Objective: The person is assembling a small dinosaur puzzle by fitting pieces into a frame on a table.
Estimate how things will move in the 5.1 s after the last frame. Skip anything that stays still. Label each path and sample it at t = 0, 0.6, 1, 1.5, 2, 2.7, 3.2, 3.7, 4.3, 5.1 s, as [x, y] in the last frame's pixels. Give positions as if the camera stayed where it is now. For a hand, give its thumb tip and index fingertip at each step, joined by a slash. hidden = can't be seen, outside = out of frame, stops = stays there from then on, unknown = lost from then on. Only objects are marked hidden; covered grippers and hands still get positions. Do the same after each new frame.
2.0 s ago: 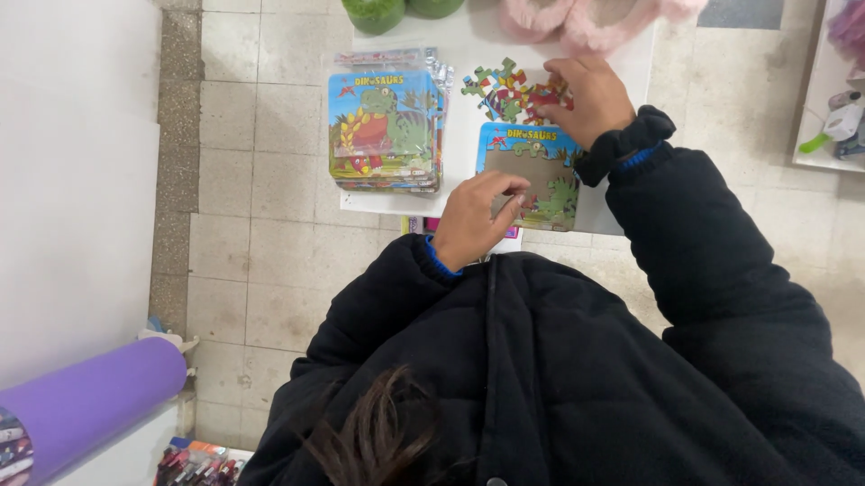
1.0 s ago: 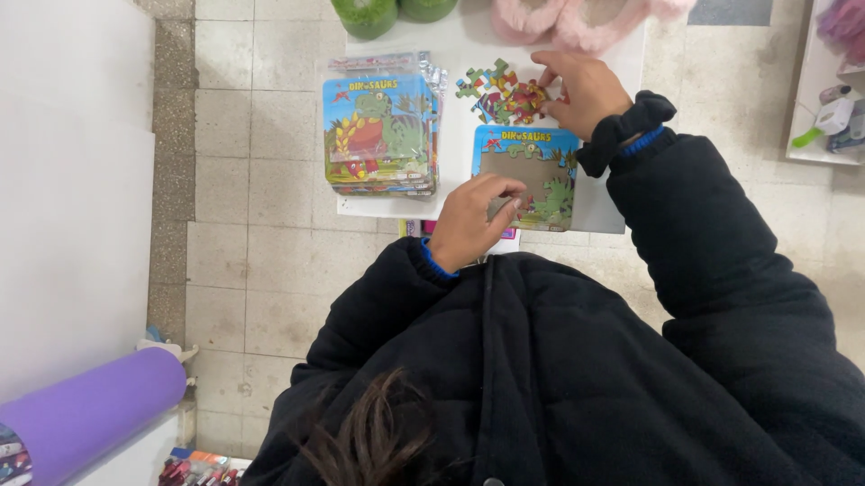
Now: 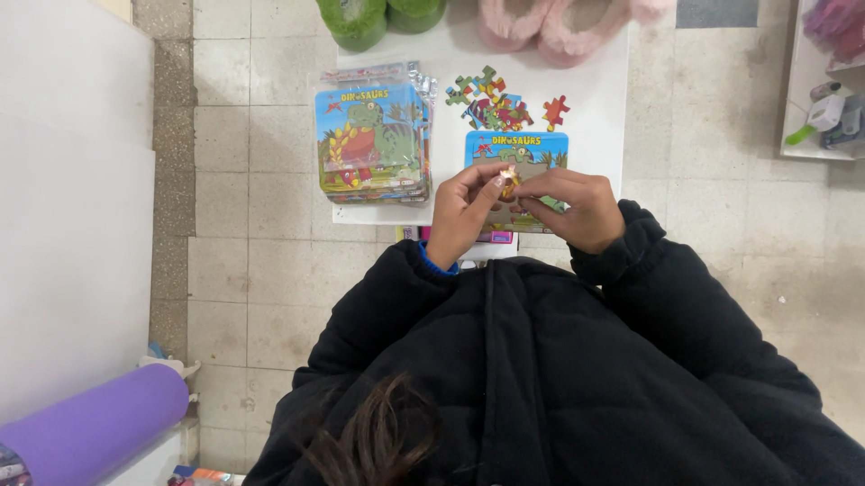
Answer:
red and yellow puzzle piece: [508, 185] [562, 166] [555, 123] [551, 111] [547, 99] stops
dark red and green puzzle piece: hidden hidden hidden [511, 107] [519, 183] [494, 200] stops
left hand: [500, 181]/[510, 168] [496, 182]/[494, 172] [491, 189]/[482, 148] [478, 189]/[473, 146] [473, 204]/[471, 162] [485, 219]/[479, 164] [488, 219]/[480, 173] [479, 220]/[487, 199] [479, 219]/[485, 191] [483, 222]/[488, 198]
right hand: [526, 203]/[519, 187] [577, 162]/[572, 140] [568, 124]/[561, 105] [522, 121]/[508, 98] [532, 181]/[525, 165] [501, 201]/[497, 190] [498, 195]/[499, 188] [501, 215]/[493, 200] [494, 206]/[493, 193] [506, 218]/[496, 199]

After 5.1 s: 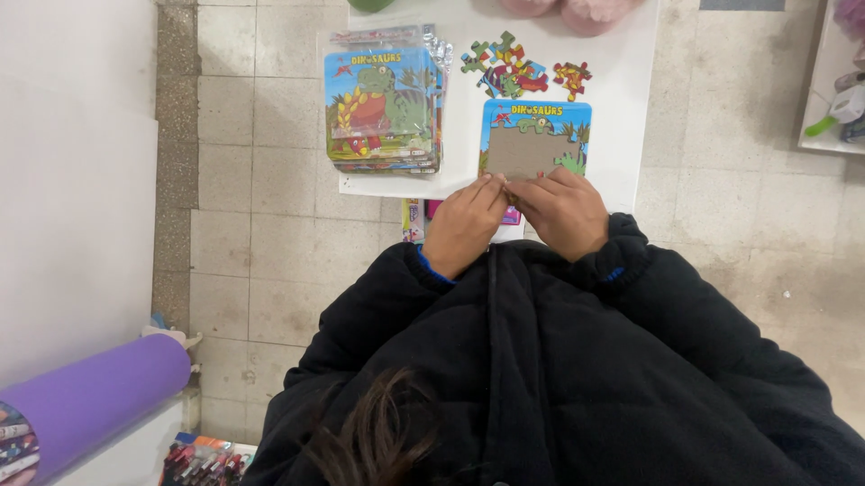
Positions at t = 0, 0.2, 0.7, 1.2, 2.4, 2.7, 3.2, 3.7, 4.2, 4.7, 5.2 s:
red dinosaur body puzzle piece: [534, 84] [534, 84] [534, 84] [534, 84] [555, 150] [530, 182] [515, 181] [513, 185] [513, 184] [515, 182] [520, 188]
left hand: [494, 209]/[500, 184] [494, 211]/[500, 186] [489, 195]/[498, 176] [497, 191]/[504, 175] [493, 201]/[501, 182] [496, 201]/[504, 182] [495, 203]/[500, 192] [493, 204]/[498, 194] [493, 205]/[501, 188] [501, 210]/[510, 187] [505, 208]/[513, 192]
right hand: [518, 205]/[509, 186] [519, 212]/[506, 182] [576, 158]/[573, 126] [572, 162]/[567, 137] [562, 153]/[546, 142] [542, 182]/[530, 162] [520, 186]/[507, 169] [522, 185]/[505, 175] [519, 199]/[510, 188] [536, 216]/[526, 205] [542, 222]/[527, 203]

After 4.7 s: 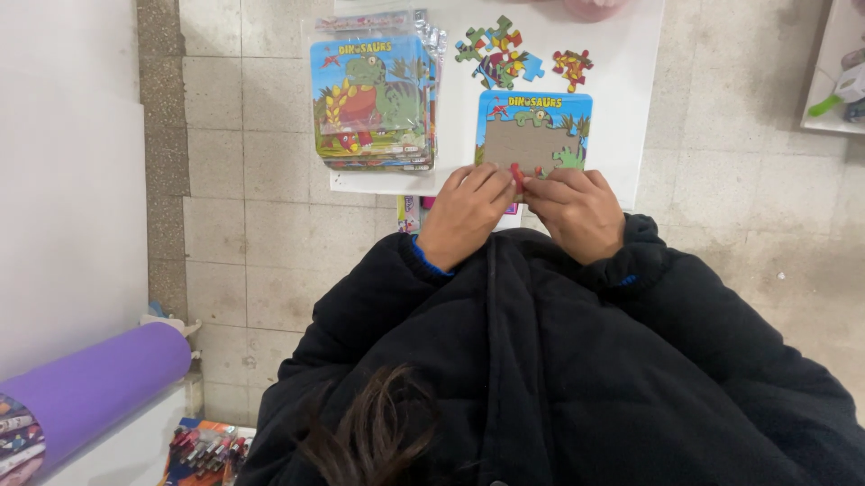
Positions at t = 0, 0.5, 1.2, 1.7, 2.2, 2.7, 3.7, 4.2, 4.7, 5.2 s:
red and yellow puzzle piece: [568, 66] [568, 66] [568, 66] [566, 79] [566, 152] [533, 185] [534, 176] [540, 174] [540, 172] [529, 177]
left hand: [501, 206]/[511, 181] [505, 202]/[514, 185] [492, 193]/[512, 173] [498, 197]/[513, 178] [519, 186]/[525, 155] [525, 191]/[527, 176] [512, 176]/[525, 148] [529, 194]/[528, 159] [516, 180]/[523, 152] [512, 175]/[514, 155]
right hand: [538, 211]/[528, 199] [544, 217]/[528, 197] [586, 81]/[589, 57] [568, 81]/[560, 45] [563, 153]/[555, 144] [537, 183]/[532, 167] [536, 178]/[524, 165] [542, 173]/[531, 139] [540, 171]/[524, 138] [537, 166]/[520, 151]

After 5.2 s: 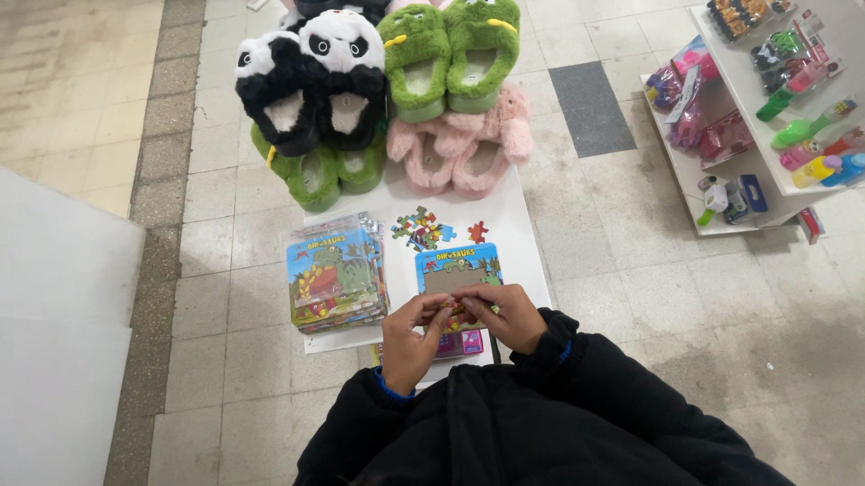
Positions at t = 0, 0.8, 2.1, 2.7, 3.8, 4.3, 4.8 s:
right hand: [468, 302]/[454, 296] [463, 310]/[451, 292] [470, 297]/[459, 291] [463, 307]/[460, 309] [453, 321]/[451, 316] [456, 311]/[451, 306] [456, 315]/[456, 312]

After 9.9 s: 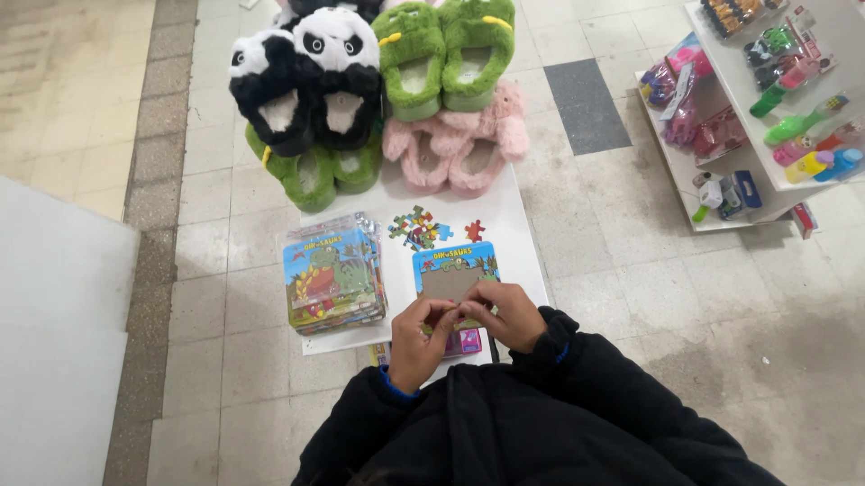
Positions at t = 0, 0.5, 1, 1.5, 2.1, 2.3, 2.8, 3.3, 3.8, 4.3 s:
left hand: [457, 311]/[454, 307] [451, 310]/[450, 307] [464, 310]/[467, 310] [465, 303]/[466, 308] [454, 300]/[455, 309] [454, 298]/[457, 304] [464, 319]/[461, 333] [459, 321]/[459, 340] [453, 318]/[458, 331] [461, 322]/[463, 324]
right hand: [465, 301]/[470, 303] [477, 296]/[480, 306] [474, 316]/[478, 323] [475, 308]/[477, 316] [481, 293]/[487, 316] [477, 293]/[481, 311] [493, 306]/[488, 323] [481, 321]/[470, 300] [469, 336]/[463, 304] [468, 334]/[461, 305]

